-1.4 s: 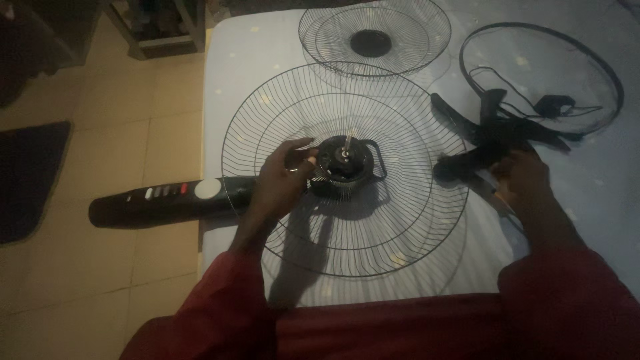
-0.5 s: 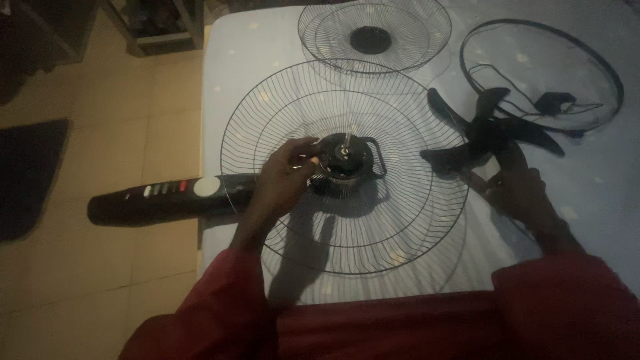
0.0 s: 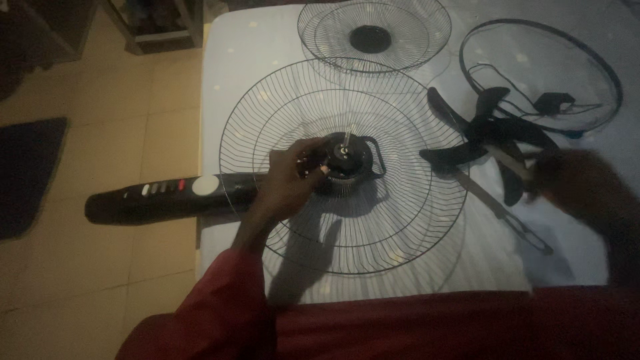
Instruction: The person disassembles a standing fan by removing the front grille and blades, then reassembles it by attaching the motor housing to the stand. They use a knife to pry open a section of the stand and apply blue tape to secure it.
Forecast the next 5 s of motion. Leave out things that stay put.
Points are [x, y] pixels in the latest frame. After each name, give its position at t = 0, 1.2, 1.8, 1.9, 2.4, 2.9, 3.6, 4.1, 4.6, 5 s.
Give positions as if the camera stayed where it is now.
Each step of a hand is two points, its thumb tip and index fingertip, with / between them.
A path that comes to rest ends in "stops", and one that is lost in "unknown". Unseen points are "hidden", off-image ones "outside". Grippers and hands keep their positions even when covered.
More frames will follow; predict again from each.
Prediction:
knife with orange handle: [522, 170] [481, 93] [454, 180] stops
left hand: [327, 169]/[322, 142] [335, 181]/[324, 136] stops
right hand: [534, 194]/[542, 196] [474, 102]/[474, 114] [481, 144]/[486, 136] [459, 120]/[466, 111] [340, 165]/[354, 155] [339, 164]/[334, 114] [348, 163]/[334, 100] [334, 164]/[333, 88] [338, 165]/[331, 106] [348, 161]/[334, 112]

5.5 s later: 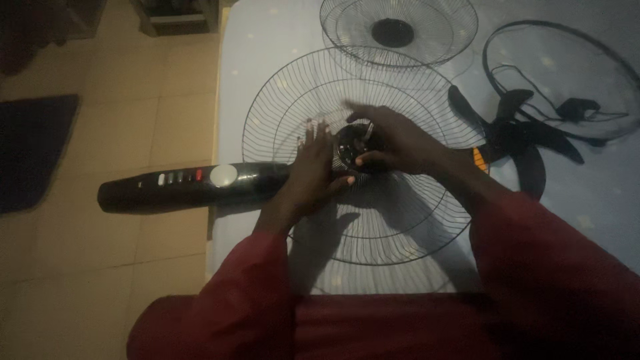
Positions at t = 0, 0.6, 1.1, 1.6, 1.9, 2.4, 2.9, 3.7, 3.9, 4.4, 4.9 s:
right hand: [359, 162]/[344, 98] [349, 164]/[359, 91] [349, 159]/[359, 95] [342, 154]/[359, 141] [352, 161]/[358, 134] [363, 164]/[350, 133] [348, 156]/[359, 139] [364, 162]/[346, 104] [360, 160]/[355, 95] [351, 152]/[371, 139] [370, 156]/[359, 88]

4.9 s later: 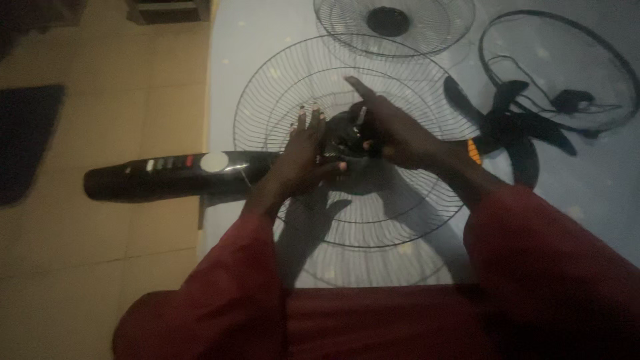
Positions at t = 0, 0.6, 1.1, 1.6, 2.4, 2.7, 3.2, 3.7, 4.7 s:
right hand: [364, 147]/[353, 77] [340, 144]/[380, 73] [355, 148]/[336, 71] [346, 141]/[350, 66] [365, 136]/[340, 120] [360, 124]/[361, 84] [350, 150]/[364, 124] [349, 134]/[370, 71] [340, 137]/[384, 95]

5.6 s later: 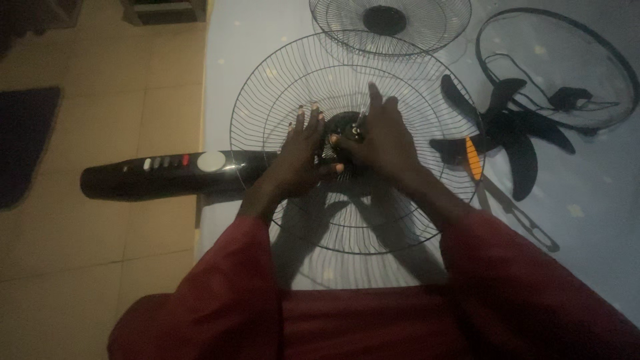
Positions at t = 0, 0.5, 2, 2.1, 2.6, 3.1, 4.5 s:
right hand: [340, 145]/[380, 94] [352, 142]/[362, 65] [352, 131]/[361, 65] [346, 131]/[376, 66] [348, 149]/[349, 77] [339, 150]/[371, 77] [339, 139]/[371, 73]

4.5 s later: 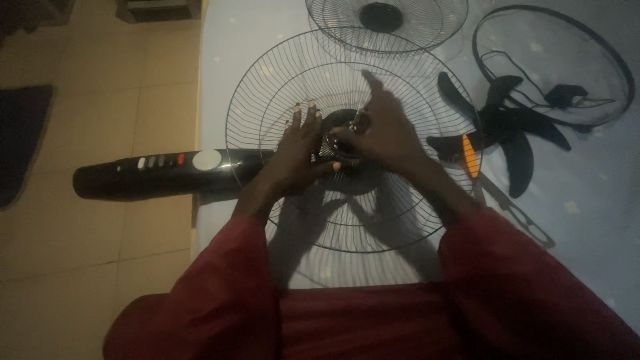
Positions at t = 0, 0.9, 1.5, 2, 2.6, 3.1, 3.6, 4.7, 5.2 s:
large wire rear fan grille: [353, 139] [353, 139] [353, 139] [353, 139] [353, 139] [353, 139] [356, 142] [359, 100] [349, 130]
black plastic grille lock nut: [349, 130] [349, 130] [350, 128] [348, 126] [483, 68] [472, 138] hidden hidden hidden
left hand: [337, 170]/[318, 116] [339, 169]/[319, 112] [340, 169]/[318, 112] [338, 168]/[318, 113] [336, 170]/[317, 114] [336, 171]/[319, 114] [266, 114]/[226, 77] [205, 72]/[224, 75] [218, 105]/[234, 109]
right hand: [335, 138]/[367, 71] [337, 146]/[355, 78] [339, 144]/[352, 72] [336, 143]/[353, 73] [460, 79]/[470, 71] [459, 148]/[471, 135] [466, 120]/[450, 122] [503, 81]/[473, 83] [468, 110]/[450, 109]

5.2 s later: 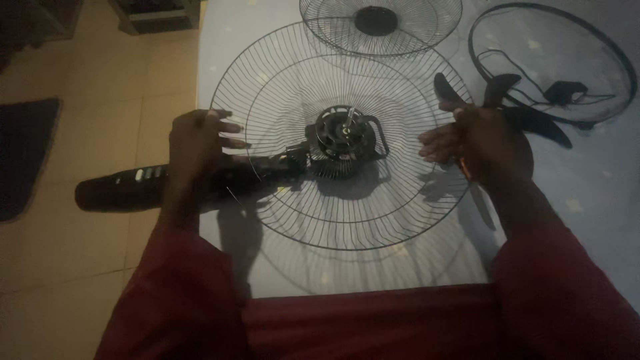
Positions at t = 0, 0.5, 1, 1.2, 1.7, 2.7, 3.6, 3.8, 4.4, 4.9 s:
large wire rear fan grille: [342, 132] [345, 139] [343, 139] [344, 138] [342, 138] [346, 133] [544, 46] [533, 49] [540, 80] [541, 81]
left hand: [212, 111]/[229, 114] [218, 121]/[235, 123] [220, 124]/[234, 125] [221, 124]/[235, 127] [237, 155]/[235, 149] [220, 114]/[231, 125] [294, 141]/[276, 110] [305, 163]/[289, 123] [301, 165]/[294, 148] [283, 177]/[284, 153]
right hand: [460, 109]/[444, 108] [466, 114]/[446, 112] [454, 118]/[436, 120] [452, 119]/[437, 120] [446, 113]/[432, 116] [459, 120]/[442, 120] [530, 113]/[544, 84] [526, 116]/[543, 111] [515, 140]/[541, 127] [366, 180]/[384, 103]

